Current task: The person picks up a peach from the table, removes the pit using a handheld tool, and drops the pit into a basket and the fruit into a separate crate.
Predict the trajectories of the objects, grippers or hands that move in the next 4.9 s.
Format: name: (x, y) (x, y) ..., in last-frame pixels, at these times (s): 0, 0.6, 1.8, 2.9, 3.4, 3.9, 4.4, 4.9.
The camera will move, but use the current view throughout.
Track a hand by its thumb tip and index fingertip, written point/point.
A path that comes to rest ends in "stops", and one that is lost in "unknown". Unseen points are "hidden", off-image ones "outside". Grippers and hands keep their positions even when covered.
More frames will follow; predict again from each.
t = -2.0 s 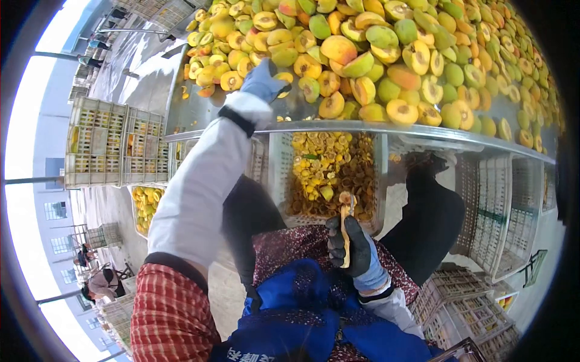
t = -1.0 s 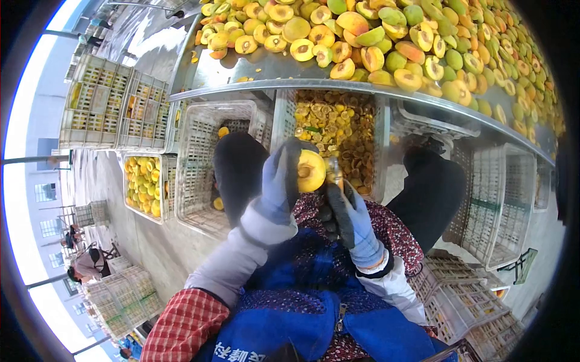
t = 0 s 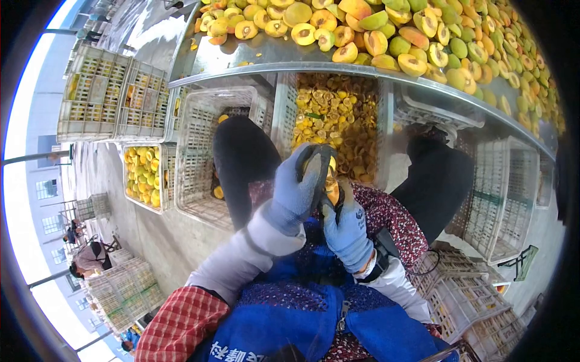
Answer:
wooden-handled pitting tool: (332, 188) (333, 196) (339, 185) (344, 153) (338, 175) (345, 179) (348, 191) (347, 191)
yellow peach half: (328, 166) (319, 167) (221, 152) hidden hidden hidden hidden hidden
yellow peach half: (304, 34) (304, 34) (304, 34) (334, 139) (334, 151) (337, 155) (330, 162) (333, 166)
left hand: (323, 158)/(328, 153) (335, 162)/(338, 153) (203, 142)/(213, 132) (330, 119)/(338, 120) (331, 139)/(336, 132) (336, 152)/(338, 134) (345, 162)/(348, 148) (349, 166)/(351, 148)
right hand: (324, 206)/(335, 180) (321, 212)/(325, 195) (351, 179)/(328, 199) (347, 175)/(359, 147) (333, 194)/(342, 175) (336, 197)/(348, 177) (340, 205)/(349, 185) (338, 208)/(352, 180)

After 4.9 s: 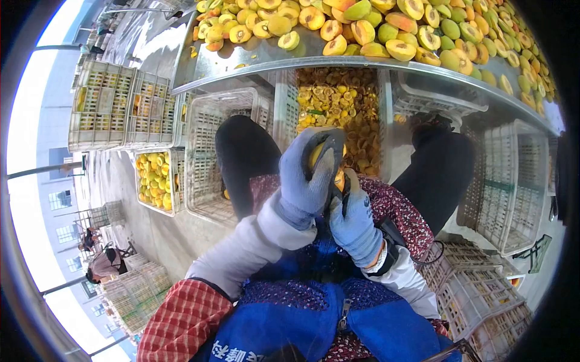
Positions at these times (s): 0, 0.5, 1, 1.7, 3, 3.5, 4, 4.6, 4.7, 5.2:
wooden-handled pitting tool: (339, 179) (335, 188) (313, 185) (347, 165) (362, 152) (343, 177) (346, 189) (341, 197) (340, 196) (340, 202)
yellow peach half: (322, 155) (349, 162) (304, 169) (203, 142) hidden hidden hidden hidden hidden hidden
small greenish peach half: (288, 41) (288, 41) (288, 41) (288, 41) (326, 138) (338, 157) (340, 163) (343, 167) (342, 169) (322, 173)
left hand: (333, 151)/(335, 134) (350, 143)/(357, 140) (312, 155)/(318, 145) (198, 138)/(191, 130) (319, 133)/(328, 119) (322, 142)/(341, 135) (345, 153)/(351, 145) (357, 158)/(359, 155) (351, 153)/(357, 156) (320, 144)/(335, 147)
right hand: (329, 197)/(344, 168) (347, 178)/(325, 199) (320, 187)/(312, 197) (356, 157)/(340, 173) (356, 165)/(350, 154) (335, 197)/(346, 179) (336, 207)/(346, 181) (346, 194)/(335, 210) (348, 188)/(342, 217) (348, 190)/(334, 215)

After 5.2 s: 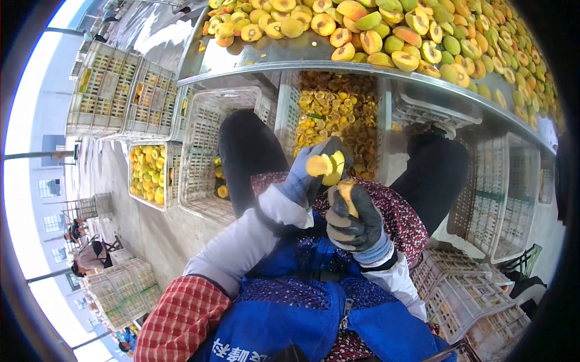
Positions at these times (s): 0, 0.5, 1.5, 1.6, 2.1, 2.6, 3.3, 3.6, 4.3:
wooden-handled pitting tool: (347, 194) (352, 176) (369, 136) (354, 136) (348, 165) (347, 166) (363, 176) (358, 183) (350, 179)
small greenish peach half: (330, 167) (274, 147) hidden hidden hidden hidden hidden hidden hidden
yellow peach half: (292, 28) (292, 28) (334, 83) (344, 113) (337, 142) (338, 147) (348, 151) (343, 154) (339, 152)
left hand: (327, 140)/(341, 145) (259, 132)/(272, 129) (338, 90)/(342, 66) (346, 121)/(357, 92) (331, 132)/(342, 118) (333, 121)/(349, 124) (349, 153)/(354, 131) (355, 154)/(354, 134) (355, 150)/(356, 140)
right hand: (354, 184)/(342, 206) (358, 169)/(344, 182) (370, 136)/(355, 143) (356, 147)/(352, 138) (342, 186)/(355, 162) (343, 184)/(351, 162) (346, 188)/(357, 162) (344, 193)/(356, 167) (338, 197)/(346, 176)

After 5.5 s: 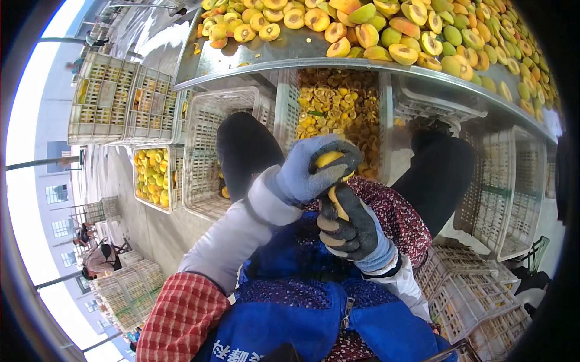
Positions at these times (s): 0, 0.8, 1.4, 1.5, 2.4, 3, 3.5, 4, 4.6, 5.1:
wooden-handled pitting tool: (335, 197) (348, 182) (360, 153) (360, 152) (343, 164) (334, 182) (336, 186) (339, 182) (349, 184) (365, 165)
yellow peach half: (332, 162) (205, 145) hidden hidden hidden hidden hidden hidden hidden hidden
yellow peach half: (269, 32) (269, 32) (276, 34) (290, 37) (308, 156) (328, 158) (335, 168) (336, 163) (338, 162) (326, 166)
left hand: (347, 170)/(354, 159) (193, 137)/(197, 136) (284, 41)/(269, 29) (295, 46)/(289, 31) (290, 137)/(312, 136) (312, 156)/(322, 139) (331, 150)/(340, 150) (326, 152)/(332, 139) (339, 155)/(344, 142) (327, 148)/(337, 147)
right hand: (343, 186)/(329, 210) (358, 171)/(342, 191) (370, 145)/(352, 153) (368, 142)/(350, 151) (337, 182)/(342, 162) (324, 196)/(336, 172) (328, 201)/(341, 177) (330, 197)/(344, 171) (333, 194)/(346, 172) (344, 182)/(353, 160)

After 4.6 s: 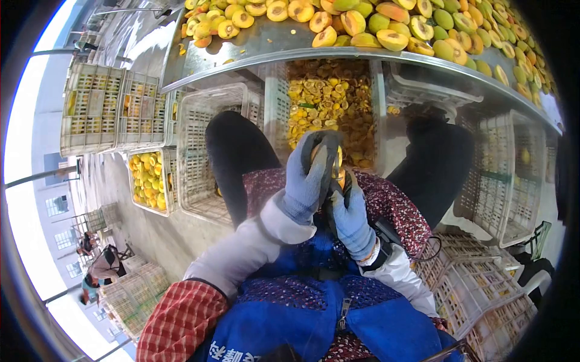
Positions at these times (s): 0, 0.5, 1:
wooden-handled pitting tool: (341, 178) (356, 159) (324, 177)
yellow peach half: (328, 157) (301, 165) (295, 158)
left hand: (328, 149)/(332, 136) (313, 144)/(324, 141) (295, 149)/(305, 136)
right hand: (325, 190)/(337, 166) (335, 178)/(343, 153) (316, 194)/(329, 174)

